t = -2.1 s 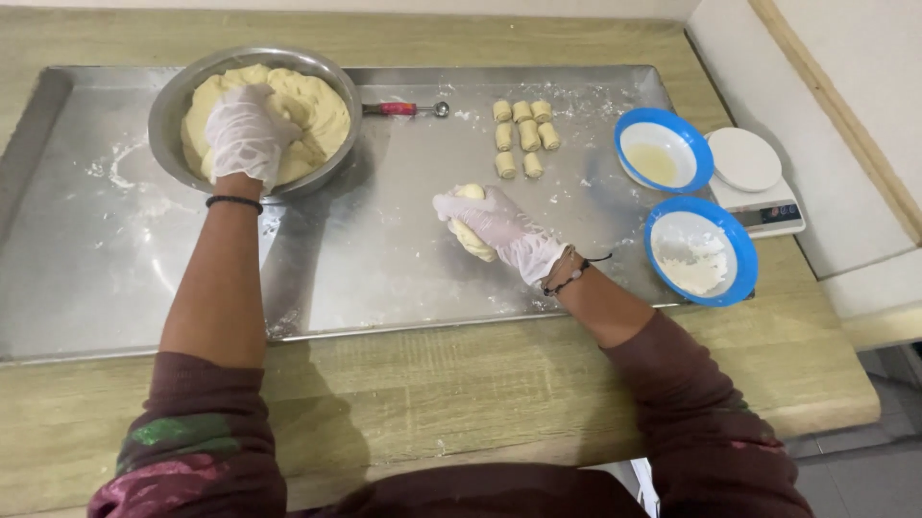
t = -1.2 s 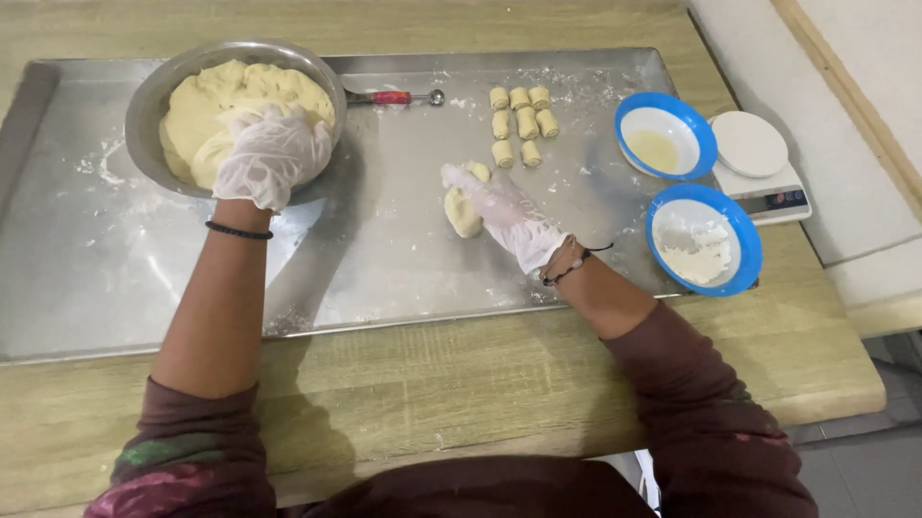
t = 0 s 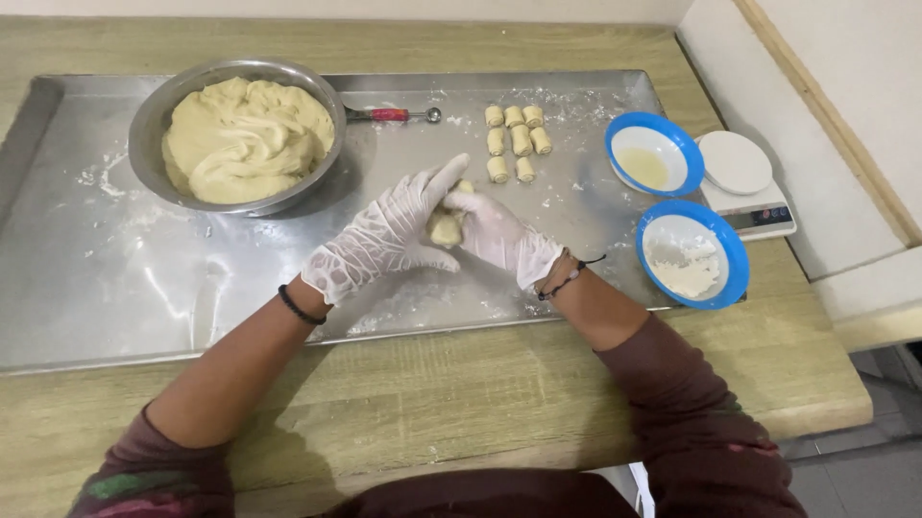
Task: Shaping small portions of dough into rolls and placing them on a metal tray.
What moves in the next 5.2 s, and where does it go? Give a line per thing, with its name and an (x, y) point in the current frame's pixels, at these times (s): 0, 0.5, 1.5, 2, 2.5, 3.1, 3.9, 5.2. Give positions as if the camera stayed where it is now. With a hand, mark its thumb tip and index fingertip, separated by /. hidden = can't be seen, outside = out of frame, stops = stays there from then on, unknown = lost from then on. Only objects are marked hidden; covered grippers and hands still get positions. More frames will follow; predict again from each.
small portion of pale yellow dough: (448, 219) (428, 186) (406, 151) (430, 230) (430, 230) (430, 230) (430, 230) (426, 242)
left hand: (454, 270)/(462, 161) (423, 194)/(422, 169) (411, 144)/(414, 144) (412, 175)/(403, 193) (411, 184)/(392, 201) (402, 183)/(394, 193) (393, 182)/(387, 190) (416, 237)/(410, 237)
right hand: (444, 194)/(423, 188) (477, 158)/(442, 175) (568, 168)/(576, 173) (655, 258)/(670, 247) (657, 264)/(663, 255) (647, 128)/(645, 124) (456, 200)/(441, 190) (449, 213)/(448, 209)

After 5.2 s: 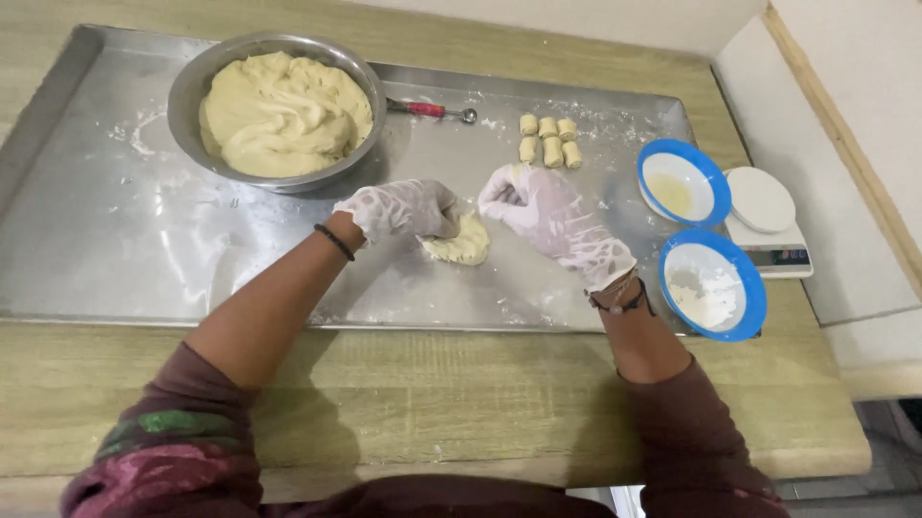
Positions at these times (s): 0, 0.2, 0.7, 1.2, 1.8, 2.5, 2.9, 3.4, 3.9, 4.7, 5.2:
small portion of pale yellow dough: (458, 239) (449, 239) (465, 245) (454, 246) (458, 244) (463, 236) (460, 235) (462, 233) (464, 240) (461, 192) (429, 186)
left hand: (446, 233)/(440, 232) (439, 211)/(432, 208) (464, 254)/(448, 249) (461, 227)/(459, 221) (457, 223)/(455, 214) (455, 200)/(450, 195) (448, 183)/(441, 175) (438, 275)/(469, 252) (445, 238)/(443, 228) (478, 210)/(465, 195) (456, 211)/(439, 185)
right hand: (487, 212)/(485, 209) (460, 253)/(462, 250) (475, 256)/(486, 256) (483, 273)/(478, 270) (485, 285)/(482, 281) (487, 288)/(484, 286) (479, 292)/(494, 254) (480, 220)/(484, 212) (470, 265)/(469, 225) (491, 192)/(458, 190) (506, 203)/(474, 200)

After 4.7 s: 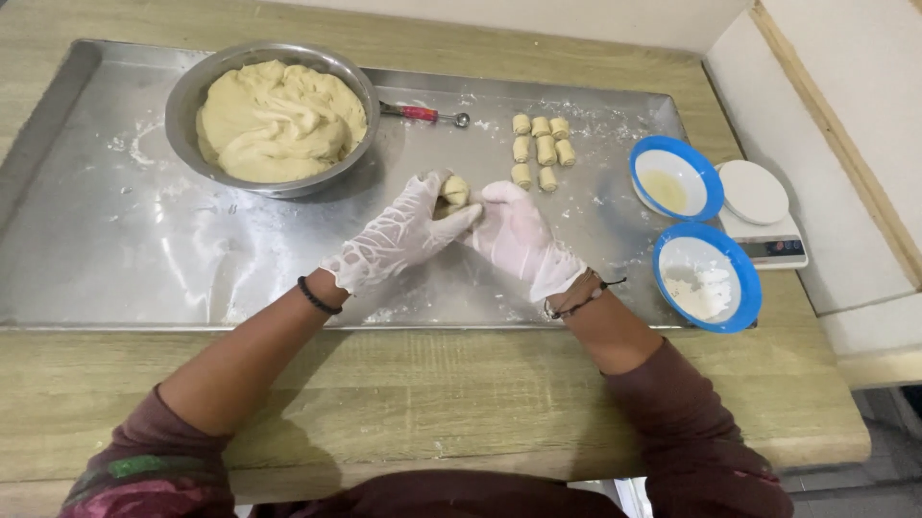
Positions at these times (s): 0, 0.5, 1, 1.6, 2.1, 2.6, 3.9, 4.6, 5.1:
small portion of pale yellow dough: (454, 194) (424, 189) (437, 208) (466, 212) (486, 223) (509, 217) (514, 235) (433, 197) (451, 180)
left hand: (471, 211)/(458, 198) (451, 213)/(434, 188) (446, 240)/(444, 203) (467, 219)/(468, 186) (423, 157)/(445, 136) (375, 105)/(422, 133) (460, 184)/(471, 166) (465, 194)/(446, 188) (447, 167)/(450, 177)
right hand: (484, 194)/(453, 193) (499, 204)/(468, 201) (467, 227)/(445, 154) (475, 176)/(446, 185) (469, 191)/(462, 201) (478, 189)/(497, 202) (498, 190)/(496, 201) (484, 186)/(433, 211) (501, 161)/(453, 177)

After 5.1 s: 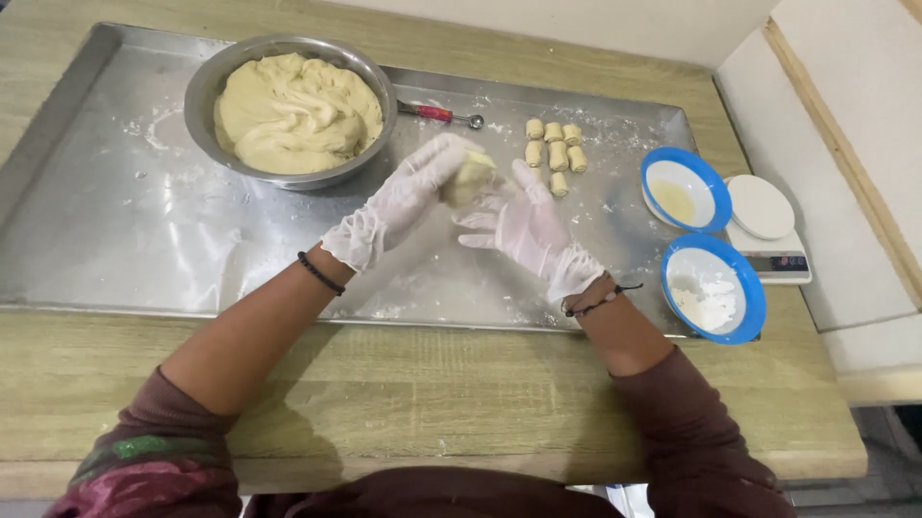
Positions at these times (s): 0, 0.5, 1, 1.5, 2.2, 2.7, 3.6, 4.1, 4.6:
small portion of pale yellow dough: (468, 178) (513, 242) (448, 212) (435, 179) (447, 184) (445, 173) (438, 190) (428, 190) (489, 184)
left hand: (465, 166)/(467, 176) (481, 188)/(490, 177) (456, 153)/(471, 180) (466, 175)/(455, 181) (427, 141)/(445, 172) (428, 153)/(443, 152) (431, 147)/(458, 167) (417, 147)/(437, 152) (463, 168)/(470, 139)
right hand: (517, 162)/(467, 177) (508, 182)/(504, 212) (516, 176)/(471, 178) (627, 162)/(691, 154) (534, 171)/(522, 155) (466, 232)/(453, 193) (636, 138)/(661, 151) (452, 227)/(439, 188) (493, 187)/(479, 177)

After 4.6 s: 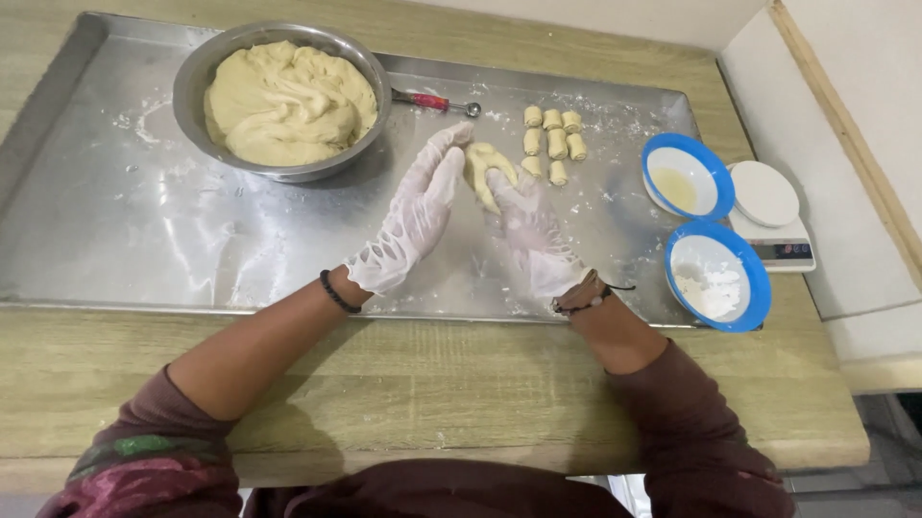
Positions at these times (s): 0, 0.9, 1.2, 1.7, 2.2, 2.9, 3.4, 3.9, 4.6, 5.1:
small portion of pale yellow dough: (488, 174) (455, 160) (503, 199) (487, 189) (430, 158) (428, 183) (486, 236) (452, 180) (461, 221) (466, 247)
left hand: (461, 158)/(468, 128) (445, 150)/(445, 127) (485, 189)/(498, 143) (506, 223)/(486, 146) (437, 131)/(439, 155) (420, 122)/(436, 174) (471, 167)/(484, 160) (496, 205)/(469, 158) (456, 173)/(444, 181) (480, 275)/(477, 233)
right hand: (492, 177)/(478, 167) (523, 151)/(473, 159) (526, 153)/(497, 162) (537, 143)/(476, 159) (515, 155)/(476, 170) (492, 175)/(439, 195) (480, 189)/(457, 202) (526, 156)/(453, 170) (606, 108)/(530, 94) (592, 121)/(536, 98)

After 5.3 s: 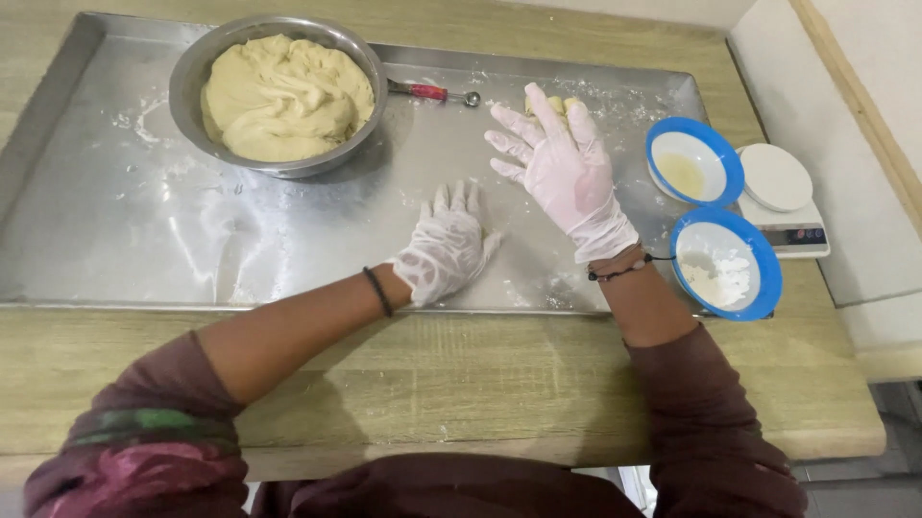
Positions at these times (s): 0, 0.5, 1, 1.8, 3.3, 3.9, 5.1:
small portion of pale yellow dough: (463, 233) (465, 221) (466, 209) (463, 205) (423, 200) hidden (479, 190)
left hand: (496, 234)/(471, 190) (502, 212)/(484, 168) (495, 158)/(471, 116) (472, 174)/(454, 127) (427, 209)/(429, 175) (487, 237)/(500, 196) (492, 158)/(483, 121)
right hand: (580, 106)/(523, 87) (596, 97)/(535, 78) (601, 96)/(569, 123) (685, 266)/(690, 254) (485, 154)/(483, 146) (531, 127)/(520, 124) (538, 122)/(528, 118)

